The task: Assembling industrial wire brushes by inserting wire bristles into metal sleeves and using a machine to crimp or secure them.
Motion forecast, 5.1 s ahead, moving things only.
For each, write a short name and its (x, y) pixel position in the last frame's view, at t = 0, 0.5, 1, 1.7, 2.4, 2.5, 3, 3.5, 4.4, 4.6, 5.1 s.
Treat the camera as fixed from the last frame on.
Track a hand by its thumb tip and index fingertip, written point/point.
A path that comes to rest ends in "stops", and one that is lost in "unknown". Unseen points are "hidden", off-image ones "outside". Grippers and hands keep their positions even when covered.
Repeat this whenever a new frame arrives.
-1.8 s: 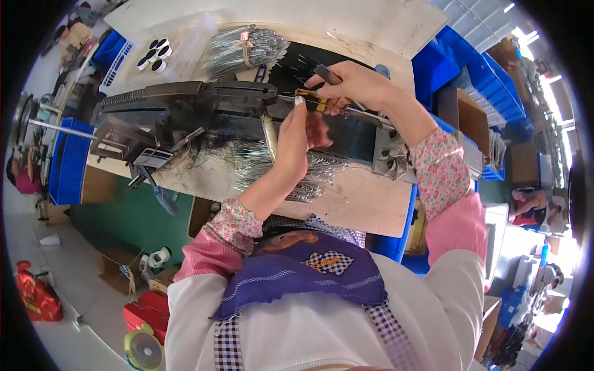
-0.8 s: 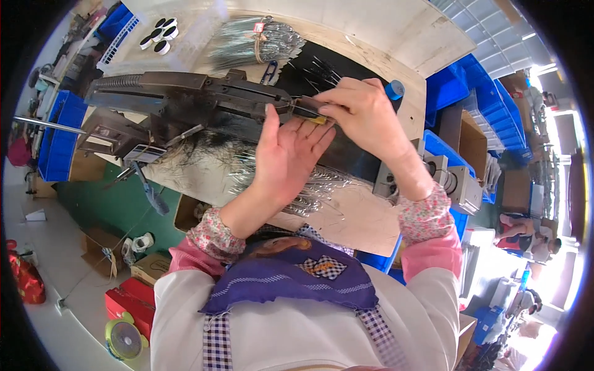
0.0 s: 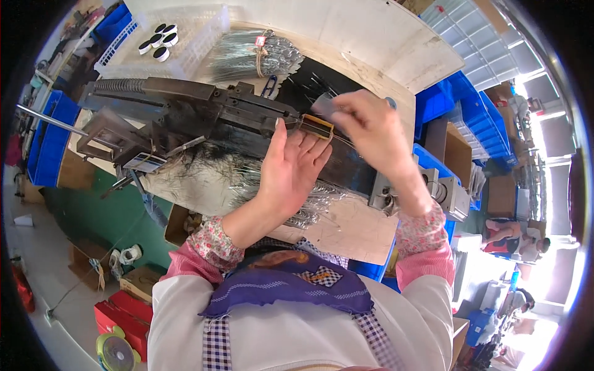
yellow bristle tray: (316, 127) (313, 124) (335, 162) (335, 162) (335, 162) (335, 162) (335, 162) (335, 162) (335, 162) (337, 172) (340, 194)
flat grey metal plate: (324, 105) (332, 183) (335, 230) (439, 217) (351, 147) (342, 149) (339, 137) (335, 125) (296, 117) hidden hidden
white-wrapped clamp lever: (293, 168) (293, 168) (293, 168) (293, 168) (297, 144) (285, 139) (222, 144) (241, 150) (282, 163) stops
blue-handled lever: (156, 212) (156, 212) (156, 212) (128, 215) (150, 220) stops
looped wire brush stem: (342, 139) (342, 139) (342, 139) (342, 139) (338, 137) (332, 136) (327, 112) hidden hidden hidden hidden
looped wire brush stem: hidden hidden hidden (386, 211) (315, 126) (281, 123) (352, 169) (311, 122) hidden hidden (343, 140)
left hand: (280, 119)/(319, 122) (291, 115)/(313, 123) (334, 177)/(343, 170) (140, 209)/(115, 205) (318, 168)/(324, 185) (273, 136)/(285, 150) (336, 179)/(329, 181) (288, 128)/(296, 126) (298, 166)/(287, 155) (257, 167)/(256, 167) (184, 155)/(195, 159)
right hand: (338, 117)/(335, 108) (333, 141)/(331, 122) (336, 236)/(339, 230) (421, 203)/(417, 200) (354, 149)/(351, 137) (353, 149)/(346, 135) (343, 114)/(344, 106) (319, 125)/(318, 118) (300, 122)/(299, 114) (316, 147)/(317, 137) (340, 183)/(352, 181)

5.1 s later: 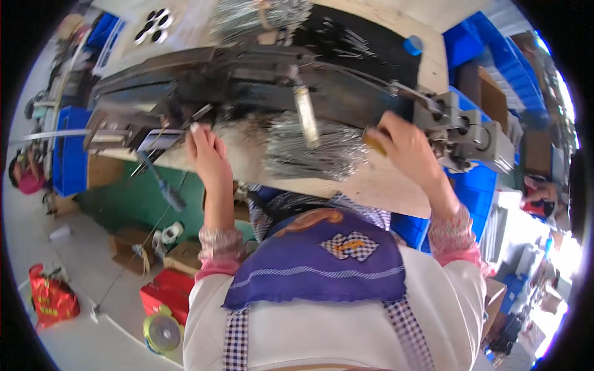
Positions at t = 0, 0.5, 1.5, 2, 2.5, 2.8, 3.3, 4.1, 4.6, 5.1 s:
yellow bristle tray: (375, 141) (424, 115) (352, 75) (345, 74) (335, 65) (336, 71) (328, 63) (370, 112) stops
flat grey metal plate: hidden hidden (368, 46) (345, 65) (347, 60) (349, 41) (383, 108) (405, 176) (453, 149) (374, 91)
blue-handled lever: (171, 196) (171, 196) (171, 196) (171, 196) (171, 196) (171, 196) (171, 196) (140, 176) (167, 201) (167, 201)
looped wire brush stem: hidden hidden hidden hidden hidden hidden hidden (377, 166) (404, 142) (335, 102)
left hand: (199, 123)/(212, 125) (351, 75)/(357, 89) (312, 63)/(368, 69) (297, 63)/(358, 61) (291, 56)/(349, 62) (283, 64)/(343, 64) (285, 49)/(334, 59) (163, 177)/(132, 170) (333, 182)/(313, 117) (341, 121)/(352, 139)
right hand: (373, 129)/(387, 126) (427, 105)/(433, 101) (373, 62)/(356, 48) (362, 69)/(355, 63) (368, 69)/(358, 62) (365, 53)/(358, 44) (360, 79)/(350, 57) (395, 178)/(397, 169) (427, 138)/(426, 129) (387, 92)/(377, 76)

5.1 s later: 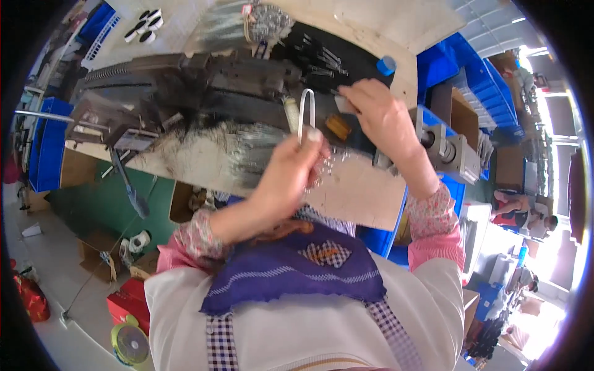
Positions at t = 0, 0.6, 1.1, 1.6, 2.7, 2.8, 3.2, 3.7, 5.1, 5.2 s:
flat grey metal plate: (344, 105) (340, 106) (324, 57) (395, 94) (301, 51) (327, 48) (356, 75) (312, 79) (344, 113) hidden
white-wrapped clamp lever: (291, 113) (246, 89) (265, 116) (268, 120) stops
looped wire brush stem: (327, 91) (325, 90) (318, 65) (326, 72) hidden hidden hidden hidden hidden hidden
looped wire brush stem: (306, 113) (297, 230) (283, 123) (362, 113) (338, 94) (343, 88) (336, 70) (291, 77) (335, 91) (335, 91)
left hand: (311, 132)/(321, 149) (268, 174)/(272, 152) (272, 142)/(276, 141) (348, 121)/(335, 124) (334, 86)/(334, 97) (323, 71)/(326, 78) (318, 53)/(328, 57) (272, 130)/(288, 137) (164, 124)/(178, 126) (165, 128)/(178, 130)
right hand: (357, 106)/(348, 91) (349, 111)/(348, 100) (344, 70)/(340, 67) (371, 98)/(380, 90) (306, 59)/(308, 51) (317, 59)/(319, 51) (342, 81)/(342, 72) (313, 84)/(310, 76) (346, 117)/(350, 112) (347, 122)/(352, 118)

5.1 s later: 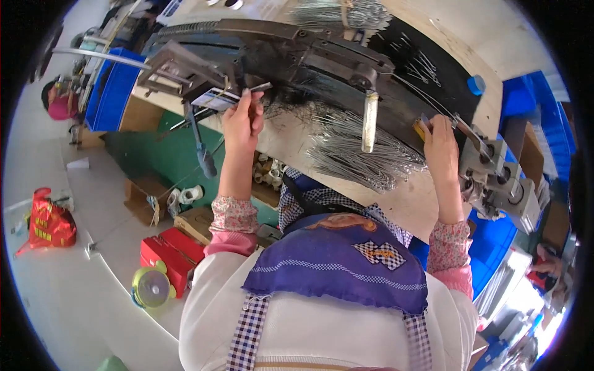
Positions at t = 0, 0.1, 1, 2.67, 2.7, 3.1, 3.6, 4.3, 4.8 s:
yellow bristle tray: (420, 129) (420, 132) (406, 88) (404, 86) (402, 85) (403, 84) (402, 83) (414, 125) (405, 150)
flat grey metal plate: (426, 122) hidden hidden (411, 79) (409, 79) (414, 81) (421, 69) (408, 190) (427, 200)
blue-handled lever: (206, 161) (206, 161) (206, 161) (206, 161) (206, 161) (206, 161) (206, 161) (206, 161) (159, 161)
left hand: (243, 92)/(258, 96) (244, 96)/(257, 100) (403, 89)/(409, 104) (368, 65)/(415, 83) (367, 65)/(414, 83) (362, 64)/(411, 81) (350, 64)/(401, 82) (411, 112)/(418, 117) (175, 156)/(147, 147)
right hand: (427, 127)/(432, 122) (428, 132)/(433, 129) (418, 88)/(411, 76) (428, 88)/(422, 81) (428, 89)/(422, 81) (430, 90)/(424, 82) (436, 92)/(436, 73) (412, 192)/(413, 180) (418, 202)/(424, 191)

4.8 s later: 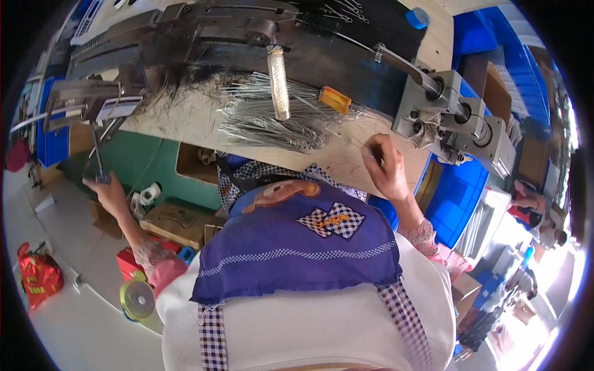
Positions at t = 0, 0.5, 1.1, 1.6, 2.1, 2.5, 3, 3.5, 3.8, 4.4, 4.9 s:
yellow bristle tray: (335, 99) (335, 99) (335, 99) (335, 99) (335, 99) (335, 99) (335, 99) (332, 107) (365, 119) (434, 84) (316, 31)
flat grey metal plate: (376, 153) (422, 174) (343, 54) (331, 39) (318, 24) (294, 18) (289, 46) (342, 106) (343, 89) (344, 49) (343, 11)
white-wrapped clamp lever: (278, 83) (278, 83) (221, 43) (192, 70) (193, 62) (196, 51) (256, 77) (267, 81) stops
blue-handled lever: (100, 178) (126, 173) stops
looped wire brush stem: (343, 36) (343, 36) (324, 35) hidden hidden hidden hidden hidden hidden hidden hidden
looped wire brush stem: (353, 141) (367, 149) (135, 38) (368, 61) (284, 17) (303, 23) (326, 32) (346, 42) stops
left hand: (114, 167)/(87, 168) (330, 179)/(343, 137) (172, 60)/(171, 67) (355, 67)/(351, 70) (256, 48)/(266, 45) (172, 23)/(227, 29) (262, 99)/(254, 78) (148, 134)/(145, 131) (157, 84)/(174, 84) (333, 38)/(339, 57) (312, 34)/(325, 49)
right hand: (365, 157)/(369, 144) (402, 143)/(399, 129) (364, 60)/(357, 47) (365, 36)/(370, 25) (305, 28)/(306, 14) (290, 26)/(296, 14) (316, 47)/(296, 26) (357, 108)/(348, 94) (376, 110)/(379, 101) (442, 65)/(442, 60) (334, 27)/(324, 19)

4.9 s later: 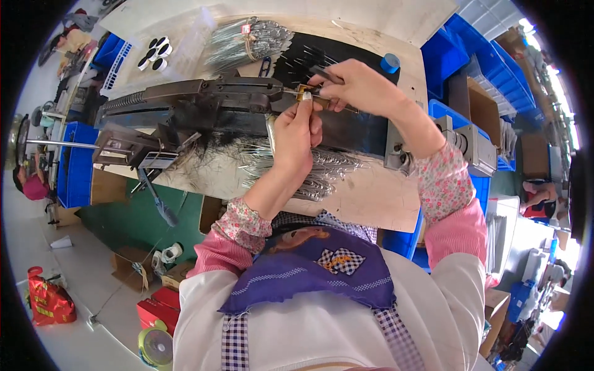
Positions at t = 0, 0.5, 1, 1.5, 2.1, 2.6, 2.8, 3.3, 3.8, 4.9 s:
yellow bristle tray: (309, 95) (307, 95) (306, 98) (305, 92) (302, 97) (333, 122) stops
flat grey metal plate: (326, 74) (334, 59) (300, 90) (310, 86) (347, 150) (365, 188) (369, 184) (385, 161) (332, 104) (320, 93)
white-wrapped clamp lever: (271, 132) (271, 132) (271, 132) (271, 132) (271, 132) (271, 132) (271, 132) (271, 132) (277, 115) hidden
blue-handled lever: (166, 213) (166, 213) (166, 213) (166, 213) (166, 213) (166, 213) (136, 223) (159, 220) stops
looped wire brush stem: (348, 109) (348, 109) (348, 109) (348, 109) (348, 109) (348, 109) (348, 109) (348, 109) (314, 97) hidden
looped wire brush stem: hidden hidden hidden hidden hidden (350, 179) (348, 177) (338, 167) (271, 101) (291, 89)
left hand: (306, 98)/(318, 108) (265, 89)/(321, 91) (265, 98)/(307, 90) (264, 89)/(311, 88) (269, 91)/(302, 90) (224, 185)/(214, 163) (144, 216)/(122, 215) (322, 189)/(323, 170) (288, 128)/(299, 144) (269, 100)/(275, 92)
right hand: (321, 89)/(314, 84) (342, 77)/(332, 55) (320, 91)/(316, 86) (330, 85)/(324, 77) (332, 110)/(328, 97) (359, 188)/(363, 181) (403, 184)/(406, 182) (359, 142)/(349, 135) (345, 105)/(335, 94) (307, 96)/(304, 85)

